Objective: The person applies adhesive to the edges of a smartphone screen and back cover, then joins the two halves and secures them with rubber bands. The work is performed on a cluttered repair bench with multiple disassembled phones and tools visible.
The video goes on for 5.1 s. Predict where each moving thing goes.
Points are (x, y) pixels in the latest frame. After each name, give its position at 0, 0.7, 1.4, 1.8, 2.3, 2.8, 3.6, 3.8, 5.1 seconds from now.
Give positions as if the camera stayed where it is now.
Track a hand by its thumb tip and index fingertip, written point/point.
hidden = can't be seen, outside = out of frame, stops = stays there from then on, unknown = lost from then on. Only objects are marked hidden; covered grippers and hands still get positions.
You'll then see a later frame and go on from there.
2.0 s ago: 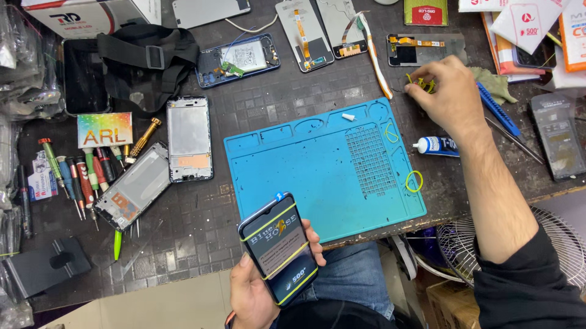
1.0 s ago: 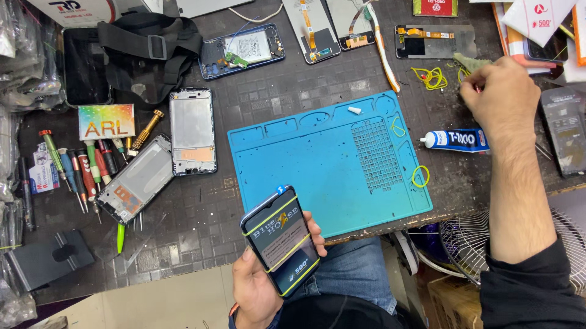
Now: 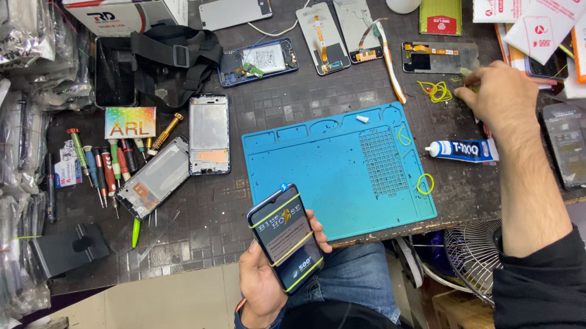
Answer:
blue smartphone with printed screen film: (286, 239) (285, 228) (308, 221) (316, 217) (328, 211) (374, 157) (345, 192) (339, 219) (349, 282)
yellow rubber band: (461, 80) (473, 80) (394, 143) (346, 176) (360, 180) (434, 113) (379, 167) (387, 171) hidden
left hand: (254, 237)/(300, 209) (254, 224)/(299, 198) (265, 204)/(326, 186) (272, 197)/(338, 185) (287, 188)/(353, 180) (341, 126)/(401, 135) (311, 159)/(376, 169) (299, 181)/(364, 198) (289, 259)/(320, 272)
right hand: (459, 94)/(469, 84) (496, 71)/(504, 74) (412, 139)/(406, 135) (360, 179)/(354, 172) (373, 179)/(368, 170) (446, 119)/(436, 121) (379, 167)/(376, 174) (415, 155)/(418, 167) (378, 265)/(377, 257)

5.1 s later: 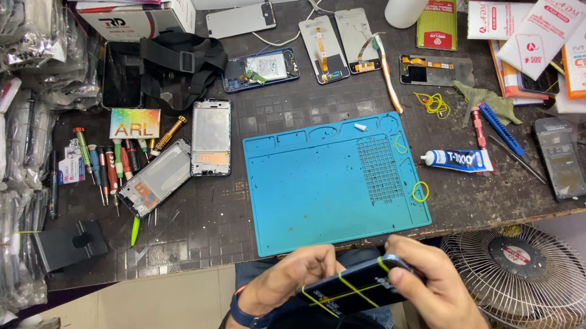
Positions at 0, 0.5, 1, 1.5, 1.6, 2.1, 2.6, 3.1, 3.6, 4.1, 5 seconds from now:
blue smartphone with printed screen film: (359, 288) (347, 283) (347, 290) (331, 283) (367, 305) (356, 285) (333, 298) (333, 308) (334, 282) (322, 256) (352, 291)
yellow rubber band: hidden (428, 284) (383, 281) (381, 279) (399, 260) (389, 298) (353, 300) (342, 302) (339, 279) (328, 256) (361, 284)
left hand: (299, 260)/(328, 277) (334, 298)/(358, 256) (356, 305)/(354, 283) (336, 275)/(335, 262) (374, 320)/(367, 291) (362, 295)/(353, 268) (314, 270)/(316, 256) (317, 281)/(323, 272) (318, 257)/(331, 237) (300, 220)/(320, 202) (309, 233)/(385, 258)
right hand: (389, 272)/(388, 264) (549, 251)/(492, 218) (433, 279)/(399, 218) (437, 263)/(409, 239) (461, 251)/(427, 226) (447, 270)/(417, 240) (416, 300)/(399, 278) (381, 303)/(371, 291) (379, 282)/(372, 260) (367, 311)/(374, 278) (363, 213)/(353, 228)

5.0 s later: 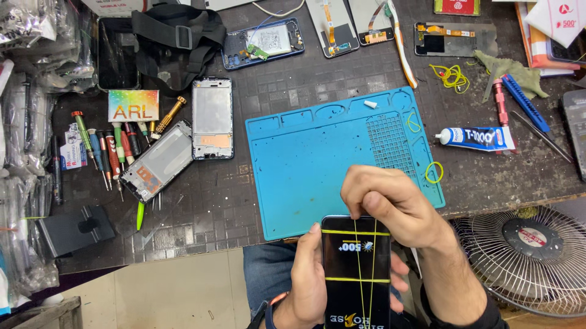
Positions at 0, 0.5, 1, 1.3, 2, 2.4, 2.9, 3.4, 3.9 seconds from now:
blue smartphone with printed screen film: (356, 277) (353, 272) (347, 266) (349, 277) (348, 280) (351, 279) (340, 237) (368, 271) (328, 239)
yellow rubber band: (365, 270) (366, 269) (359, 265) (364, 278) (363, 279) (366, 277) (343, 229) (362, 265) (319, 242)
left hand: (311, 218)/(390, 243) (312, 216)/(386, 239) (305, 213)/(376, 228) (324, 214)/(389, 240) (325, 216)/(387, 245) (324, 217)/(385, 246) (261, 238)/(303, 204) (363, 271)/(395, 262) (294, 230)/(354, 216)
right hand: (368, 199)/(358, 213) (372, 188)/(367, 206) (371, 202)/(360, 200) (386, 222)/(375, 215) (384, 226)/(382, 224) (383, 225)/(382, 223) (387, 249)/(377, 235) (417, 195)/(407, 181) (460, 91)/(464, 94)

